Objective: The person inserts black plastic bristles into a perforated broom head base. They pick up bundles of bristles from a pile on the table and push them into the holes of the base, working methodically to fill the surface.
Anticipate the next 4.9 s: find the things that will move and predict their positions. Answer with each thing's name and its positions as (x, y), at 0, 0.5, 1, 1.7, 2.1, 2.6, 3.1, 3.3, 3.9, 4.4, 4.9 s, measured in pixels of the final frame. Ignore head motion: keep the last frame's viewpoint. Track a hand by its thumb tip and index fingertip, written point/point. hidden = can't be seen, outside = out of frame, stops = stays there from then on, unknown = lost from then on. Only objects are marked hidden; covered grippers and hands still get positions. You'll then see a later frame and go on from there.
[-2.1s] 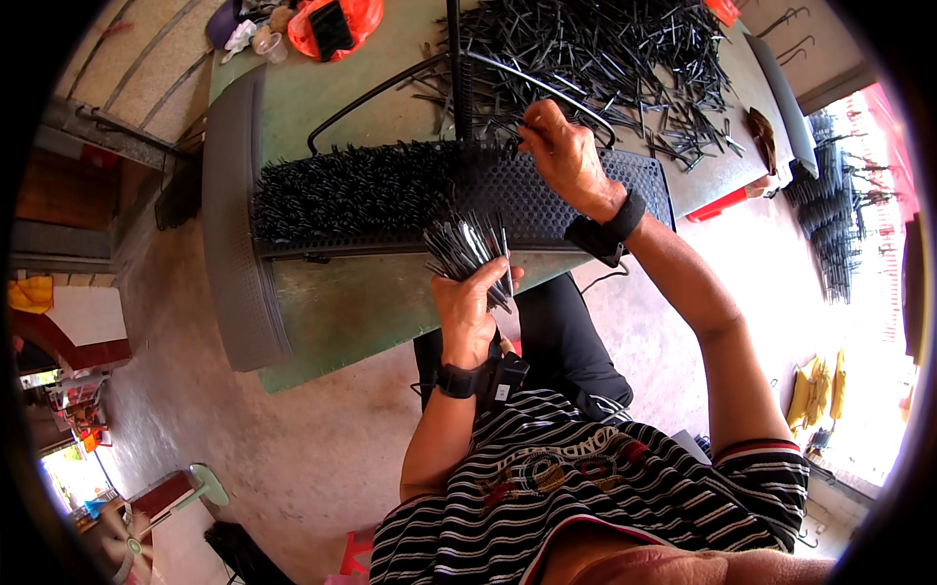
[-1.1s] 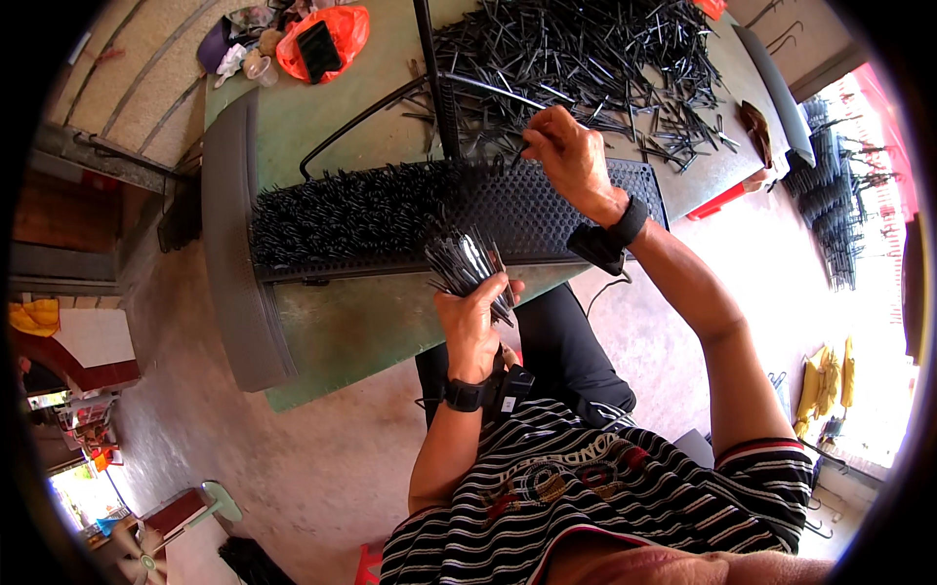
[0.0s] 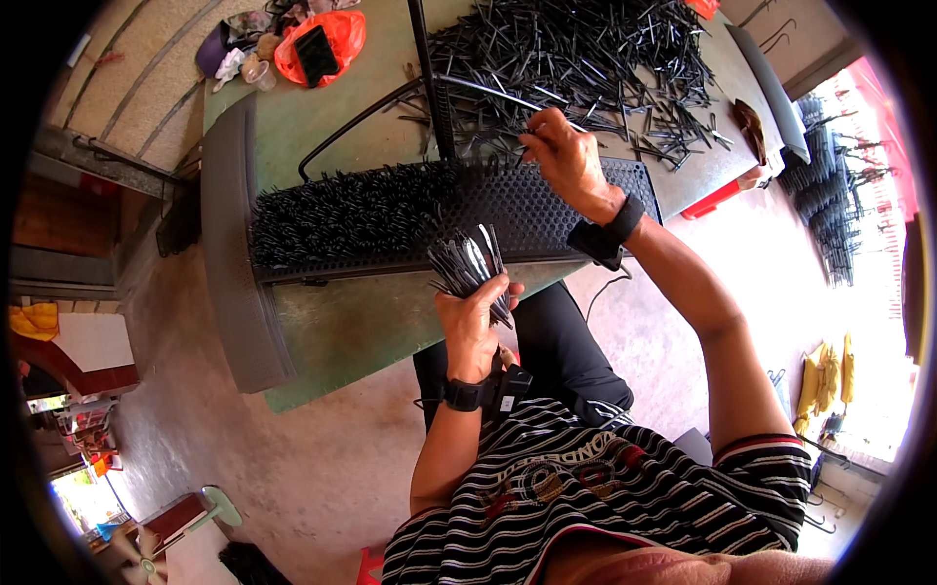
bundle of black bristles: (473, 268) (463, 274) (465, 279) (461, 277) (461, 276) (462, 276) (459, 273) (458, 274) (450, 280) (442, 277) (455, 288)
single black bristle: hidden (494, 246) (522, 163) hidden hidden hidden hidden hidden hidden hidden hidden
single black bristle: hidden hidden hidden hidden hidden hidden hidden hidden (472, 261) (514, 246) (483, 161)
left hand: (503, 275)/(500, 273) (490, 269)/(482, 258) (498, 285)/(490, 273) (494, 283)/(483, 268) (495, 282)/(483, 265) (494, 280)/(483, 264) (492, 280)/(484, 266) (490, 283)/(482, 267) (478, 280)/(474, 270) (475, 276)/(468, 262) (485, 287)/(479, 281)
right hand: (527, 138)/(533, 130) (533, 293)/(513, 286) (533, 157)/(532, 135) (506, 172)/(511, 170) (515, 153)/(514, 151) (499, 151)/(499, 146) (498, 181)/(500, 177) (496, 156)/(501, 146) (496, 215)/(484, 203) (525, 275)/(506, 265) (487, 163)/(488, 147)

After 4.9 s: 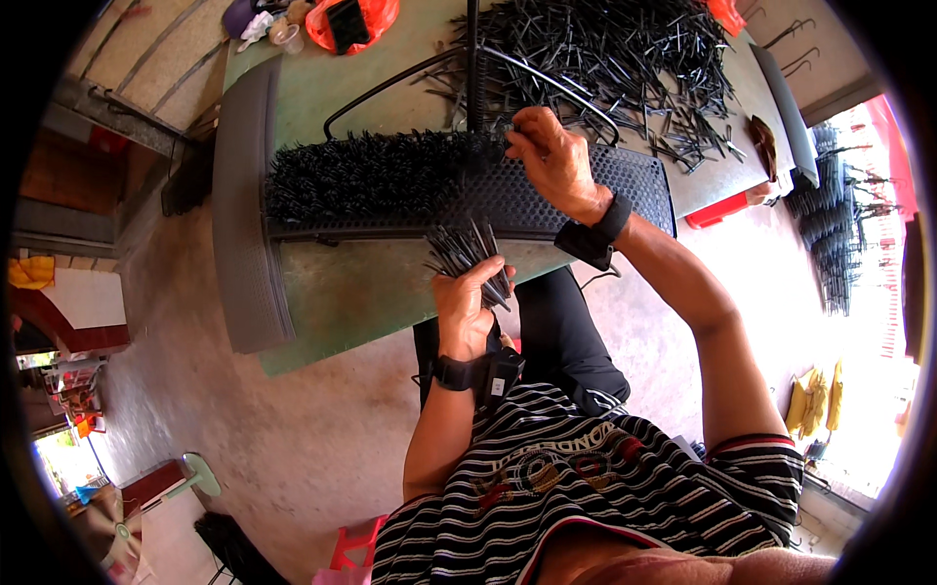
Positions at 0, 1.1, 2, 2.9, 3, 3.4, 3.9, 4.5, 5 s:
bundle of black bristles: (468, 259) (465, 258) (463, 258) (460, 259) (460, 258) (469, 260) (458, 256) (445, 264) (438, 270)
single black bristle: hidden hidden hidden hidden (478, 234) (499, 221) hidden hidden hidden
left hand: (499, 260)/(493, 254) (495, 262)/(488, 249) (496, 263)/(487, 245) (491, 261)/(483, 248) (492, 261)/(482, 248) (504, 262)/(492, 246) (489, 255)/(482, 239) (475, 266)/(469, 250) (466, 263)/(462, 256)
right hand: (514, 138)/(517, 123) (510, 142)/(512, 134) (493, 157)/(497, 144) (488, 162)/(484, 154) (483, 166)/(481, 159) (494, 176)/(495, 183) (492, 189)/(487, 199) (488, 151)/(489, 138) (482, 151)/(484, 140)

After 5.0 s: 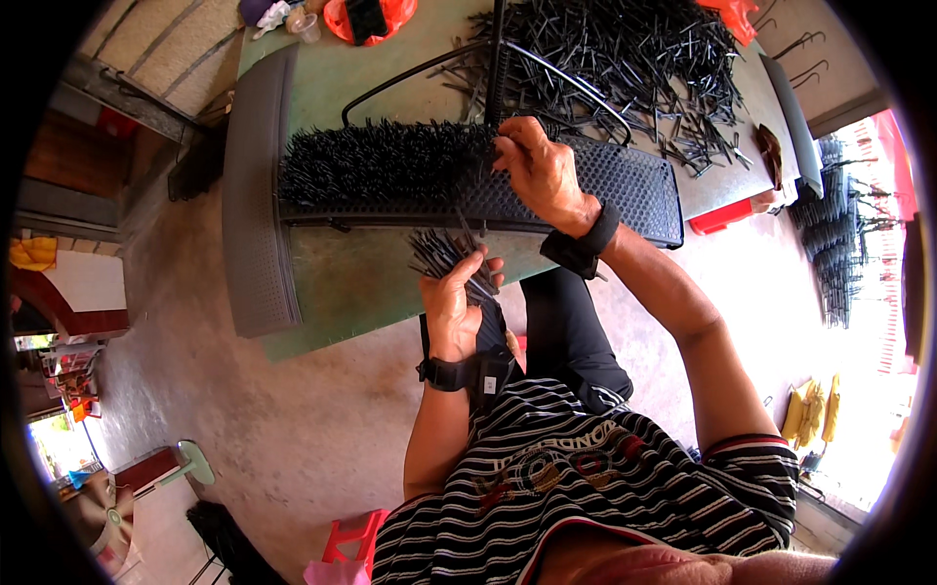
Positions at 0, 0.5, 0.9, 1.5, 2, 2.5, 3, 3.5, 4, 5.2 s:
bundle of black bristles: (451, 259) (451, 258) (449, 259) (432, 259) (446, 261) (452, 264) (447, 266) (445, 266) (458, 261) (459, 258)
single black bristle: (468, 234) (471, 231) (472, 229) (507, 226) hidden hidden hidden hidden hidden hidden
left hand: (479, 253)/(475, 246) (481, 254)/(475, 243) (482, 254)/(476, 245) (449, 238)/(447, 234) (469, 251)/(468, 239) (489, 263)/(476, 250) (479, 263)/(469, 249) (479, 263)/(468, 248) (492, 259)/(481, 242) (491, 257)/(480, 240)
right hand: (501, 143)/(503, 132) (495, 146)/(498, 134) (488, 162)/(492, 155) (526, 202)/(524, 206) (499, 290)/(492, 273) (490, 233)/(489, 238) (515, 154)/(518, 140) (497, 164)/(494, 158) (494, 198)/(498, 193) (485, 228)/(489, 218)

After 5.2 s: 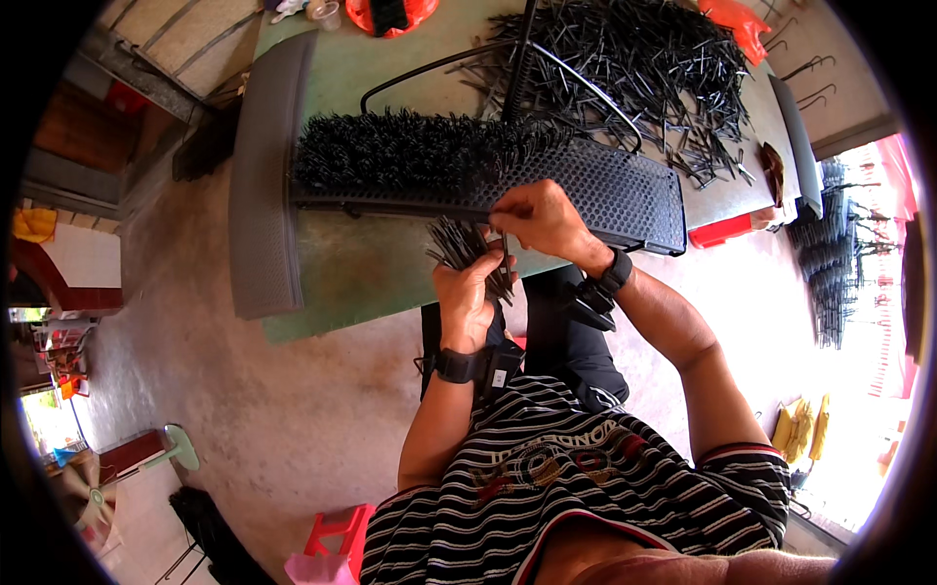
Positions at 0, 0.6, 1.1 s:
right hand: (497, 221)/(500, 213) (494, 174)/(497, 165) (496, 221)/(499, 224)

